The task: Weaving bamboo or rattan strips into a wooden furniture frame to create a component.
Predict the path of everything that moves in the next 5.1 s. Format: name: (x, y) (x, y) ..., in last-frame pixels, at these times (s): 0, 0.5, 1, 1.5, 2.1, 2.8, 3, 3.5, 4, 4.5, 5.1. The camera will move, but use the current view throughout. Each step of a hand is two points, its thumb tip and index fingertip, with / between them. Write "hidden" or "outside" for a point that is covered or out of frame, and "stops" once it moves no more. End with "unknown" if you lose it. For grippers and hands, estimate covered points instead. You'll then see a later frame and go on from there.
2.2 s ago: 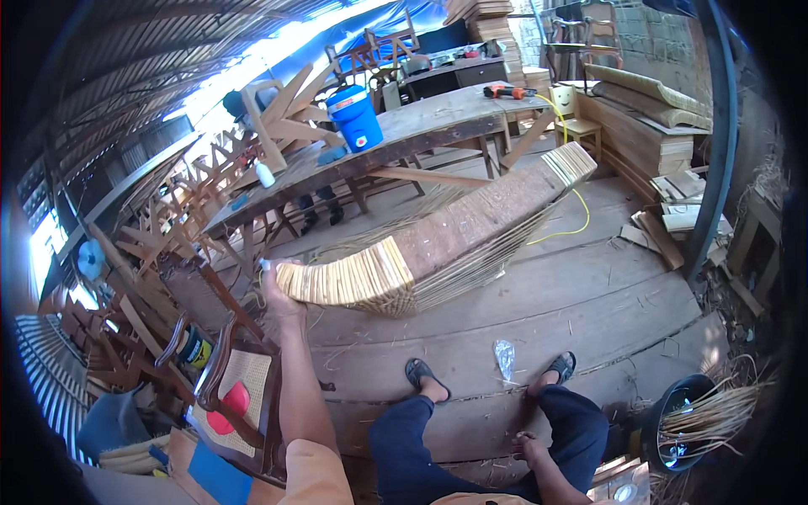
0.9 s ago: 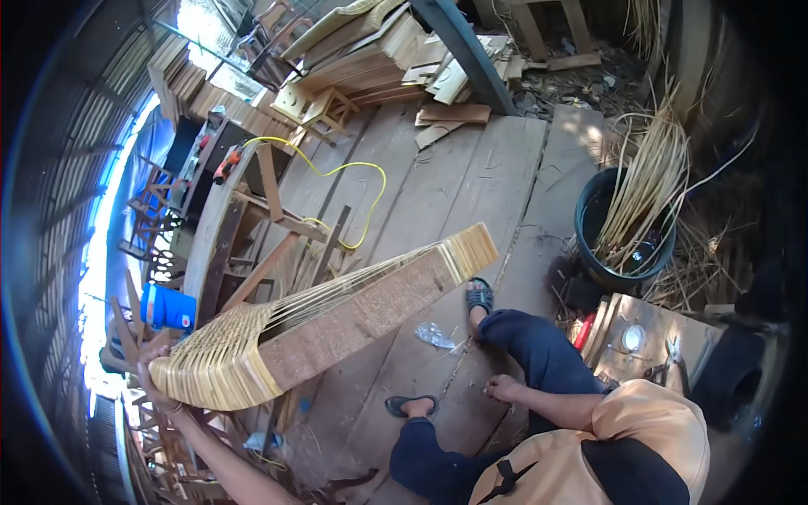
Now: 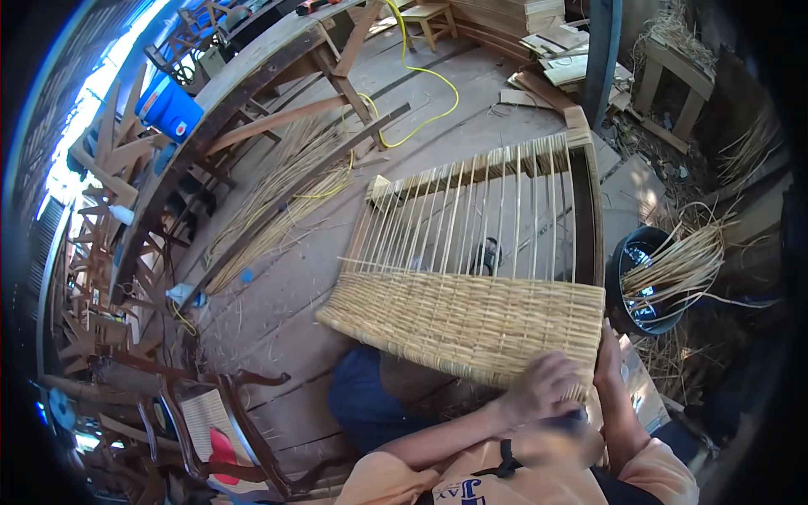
wooden frame with woven rattan: (473, 265) (478, 279) (452, 277) (415, 316) (416, 314) (402, 304) (390, 303) (363, 328) stops
short rattan strip end: (372, 265) (372, 265) (372, 265) (372, 265) (372, 265) (372, 265) (372, 265) (372, 265) (372, 265) (352, 321) (365, 318)
left hand: (573, 397)/(571, 372) (352, 322)/(363, 326) (330, 348)/(339, 350) (325, 403)/(334, 402) (340, 406)/(343, 410) (273, 376)/(274, 388) (261, 376)/(265, 381) (257, 423)/(257, 449) (268, 381)/(266, 381) (322, 292)/(328, 291) (344, 289)/(343, 289)
right hand: (606, 324)/(587, 319) (589, 351)/(601, 335) (598, 317)/(594, 315) (567, 270)/(569, 283) (486, 333)/(498, 309) (477, 354)/(492, 329) (483, 348)/(497, 335) (457, 295)/(458, 280) (376, 312)/(379, 311) (356, 316)/(361, 316) (360, 310)/(366, 311)

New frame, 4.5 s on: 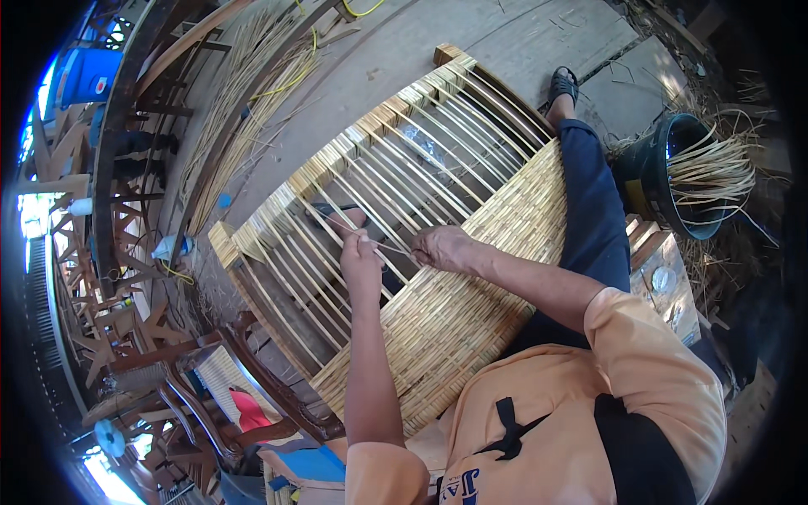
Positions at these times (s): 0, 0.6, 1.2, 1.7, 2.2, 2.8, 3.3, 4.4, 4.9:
short rattan strip end: (385, 246) (397, 231) (354, 307) (373, 266) (348, 305) (379, 309) (398, 291) (354, 301) (351, 345)
left hand: (364, 240)/(368, 234) (380, 219)/(375, 218) (373, 299)/(377, 298) (373, 265)/(359, 245) (351, 311)/(339, 304) (369, 329)/(360, 337) (381, 308)/(384, 322) (340, 298)/(337, 284) (284, 338)/(279, 326)
right hand: (414, 257)/(418, 253) (416, 247)/(422, 245) (422, 261)/(414, 245) (391, 283)/(388, 278) (396, 289)/(390, 287) (401, 291)/(390, 282) (423, 297)/(416, 271) (372, 309)/(373, 309) (386, 321)/(380, 321)

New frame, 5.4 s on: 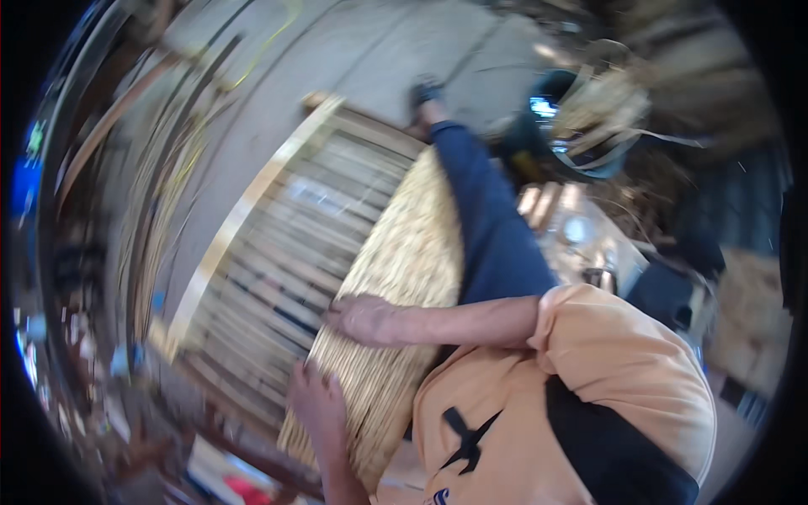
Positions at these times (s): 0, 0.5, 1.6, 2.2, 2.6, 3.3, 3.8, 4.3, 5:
long rattan strip: hidden hidden (605, 164) (634, 165) (552, 224) (372, 266) (389, 281) (187, 425) (358, 260)
left hand: (332, 381)/(312, 366) (396, 373)/(362, 357) (427, 325)/(422, 314) (439, 311)/(436, 299) (493, 257)/(487, 245) (192, 356)/(201, 356) (185, 474)/(181, 476) (150, 490)/(150, 489) (226, 481)/(215, 480)
right hand: (348, 330)/(335, 320) (472, 243)/(465, 234) (596, 172)/(593, 168) (641, 154)/(638, 153) (532, 262)/(517, 267) (574, 172)/(564, 168) (503, 155)/(498, 154) (408, 255)/(419, 260) (430, 138)/(423, 137)

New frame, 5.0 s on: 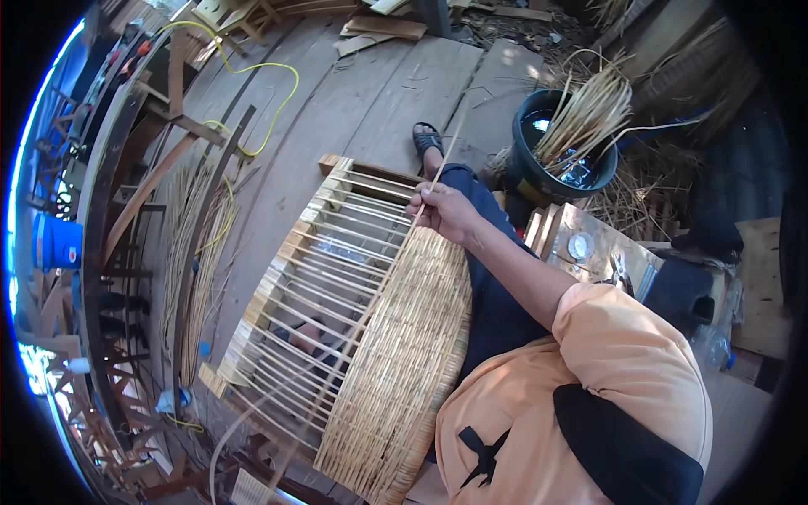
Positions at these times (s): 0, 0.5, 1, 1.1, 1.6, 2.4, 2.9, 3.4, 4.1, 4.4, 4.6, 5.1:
long rattan strip: (372, 303) (449, 264) (503, 293) (506, 294) (518, 288) (534, 292) (560, 298) (510, 293) (403, 388) (390, 365) (397, 357) (409, 324)
metal snips with dark handles: (621, 273) (621, 273) (621, 273) (621, 273) (621, 273) (620, 281) (598, 295) (612, 285) stops
knife with wrapped handle: (579, 308) (579, 308) (579, 308) (579, 308) (579, 308) (579, 308) hidden hidden (554, 295) (443, 343) (450, 339) (457, 302)
dark hammer: (609, 299) (609, 299) (609, 299) (609, 298) (609, 294) (594, 302) stops
left hand: (259, 502)/(249, 501) (318, 421)/(314, 408) (451, 344)/(449, 341) (455, 348)/(456, 346) (484, 325)/(487, 322) (500, 323)/(502, 321) (535, 307)/(532, 303) (483, 327)/(492, 318) (419, 370)/(416, 363) (394, 361)/(393, 356) (395, 356)/(392, 353) (394, 362)/(393, 363)
right hand: (423, 189)/(417, 190) (441, 255)/(434, 258) (542, 245)/(535, 244) (577, 240)/(575, 233) (607, 309)/(626, 293) (609, 296)/(626, 283) (593, 298)/(598, 292) (574, 301)/(574, 289) (543, 271)/(538, 252) (442, 353)/(432, 343) (430, 346)/(418, 335) (434, 272)/(438, 287)

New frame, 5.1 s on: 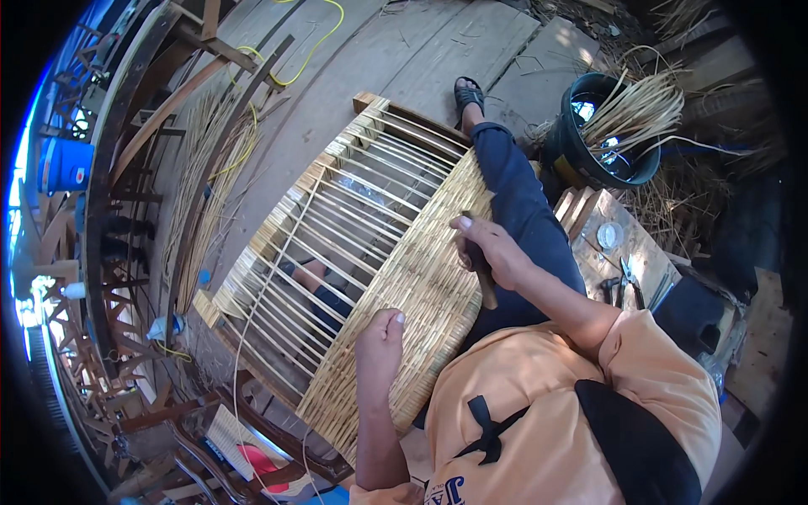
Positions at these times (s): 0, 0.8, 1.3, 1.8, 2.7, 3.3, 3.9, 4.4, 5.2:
long rattan strip: (423, 278) (409, 322) (419, 325) (418, 307) (388, 374) (242, 377) (266, 391) (191, 394) (281, 394)
knife with wrapped handle: (478, 263) (453, 330) (478, 278) (427, 330) (527, 240) hidden hidden hidden hidden
left hand: (400, 316)/(398, 317) (401, 338)/(400, 339) (392, 375)/(394, 377) (403, 349)/(406, 350) (375, 413)/(375, 412) (238, 376)/(240, 381) (267, 404)/(272, 402) (199, 404)/(207, 405) (273, 415)/(272, 427)
right hand: (460, 226)/(460, 243) (413, 325)/(421, 317) (439, 264)/(444, 268) (414, 342)/(412, 332) (498, 221)/(500, 222) (591, 268)/(595, 273) (604, 249)/(603, 234) (358, 339)/(353, 330) (334, 315)/(338, 316)

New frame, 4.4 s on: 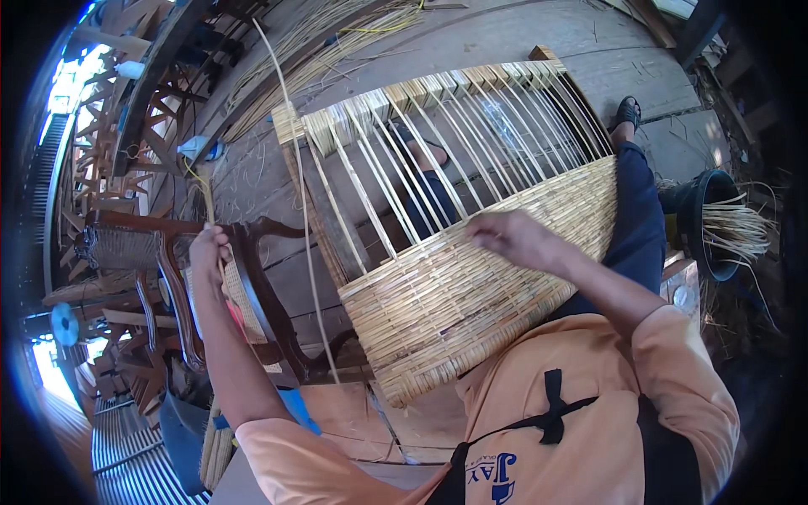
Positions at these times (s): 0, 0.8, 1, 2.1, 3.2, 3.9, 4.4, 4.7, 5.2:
long rattan strip: (208, 208) (344, 255) (349, 261) (345, 275) (382, 214) (422, 237) (421, 242) (422, 243) (457, 224)
left hand: (210, 224)/(220, 229) (318, 275)/(305, 290) (320, 282)/(309, 296) (320, 298)/(312, 315) (389, 238)/(383, 225) (401, 250)/(400, 244) (402, 253)/(401, 250) (402, 258)/(403, 253) (449, 227)/(444, 227)
right hand: (480, 241)/(474, 229) (458, 204)/(457, 208) (448, 209)/(450, 217) (376, 246)/(375, 243) (412, 214)/(410, 224) (447, 211)/(454, 226) (450, 226)/(460, 231) (453, 226)/(460, 227) (461, 211)/(467, 220)

